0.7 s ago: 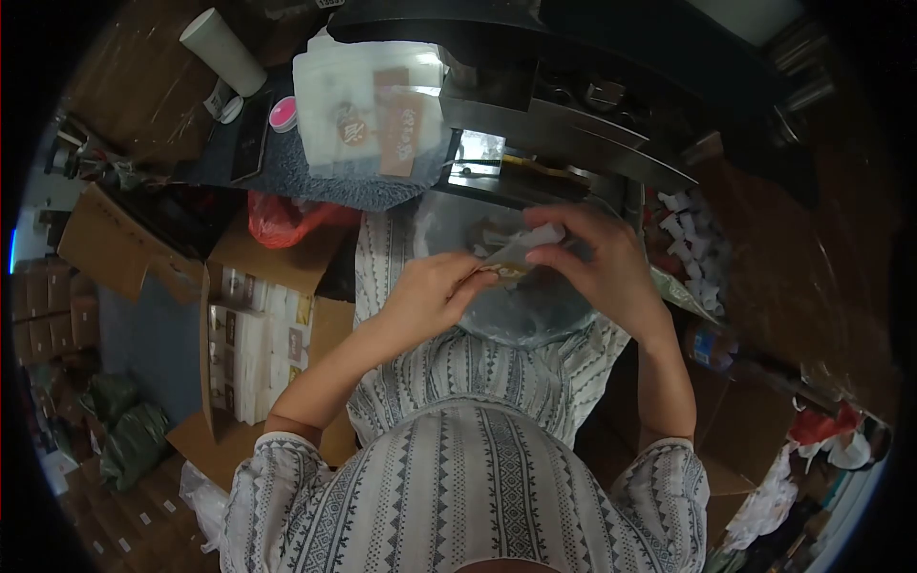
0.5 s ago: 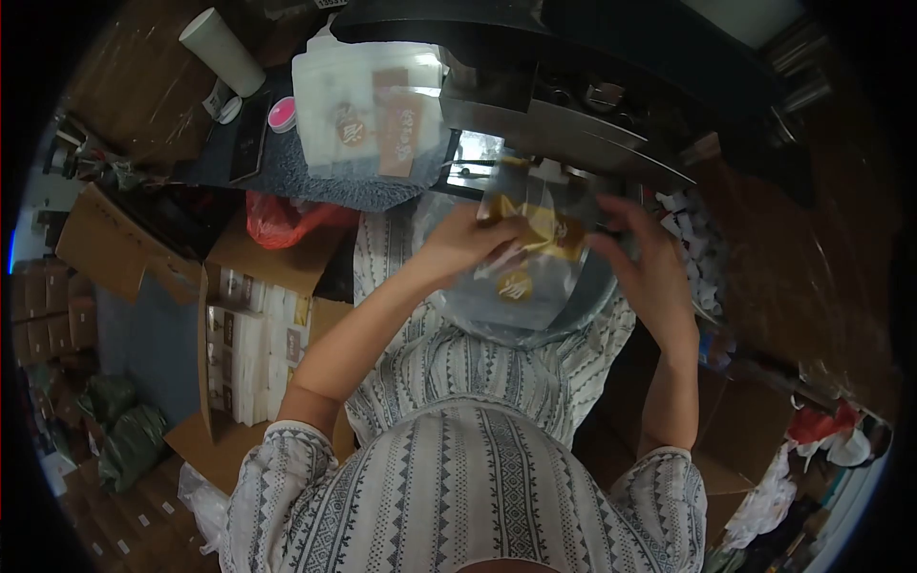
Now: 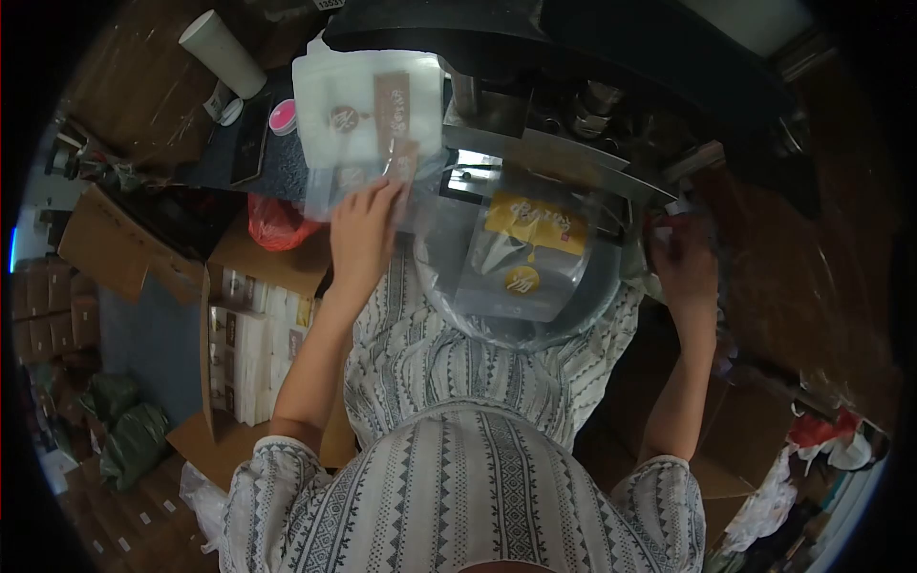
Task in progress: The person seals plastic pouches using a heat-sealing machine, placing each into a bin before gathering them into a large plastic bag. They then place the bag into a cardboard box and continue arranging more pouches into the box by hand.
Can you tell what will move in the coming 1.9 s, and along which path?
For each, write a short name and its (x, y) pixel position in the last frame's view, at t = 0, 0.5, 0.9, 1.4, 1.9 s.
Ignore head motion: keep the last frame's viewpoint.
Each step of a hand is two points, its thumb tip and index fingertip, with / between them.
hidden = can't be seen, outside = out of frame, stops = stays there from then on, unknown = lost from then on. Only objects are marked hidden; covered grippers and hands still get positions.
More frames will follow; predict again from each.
clear plastic pouch with gold label: (367, 179) (496, 256) (534, 256) (532, 248) hidden
clear plastic pouch with gold label: (367, 109) (367, 109) (367, 109) (377, 191) (472, 251)
left hand: (404, 201)/(397, 185) (473, 280)/(477, 268) (519, 200)/(524, 214) (374, 223)/(368, 207) (433, 257)/(441, 242)
right hand: (659, 244)/(668, 224) (534, 259)/(530, 224) (658, 250)/(664, 224) (659, 254)/(664, 238) (534, 259)/(544, 224)

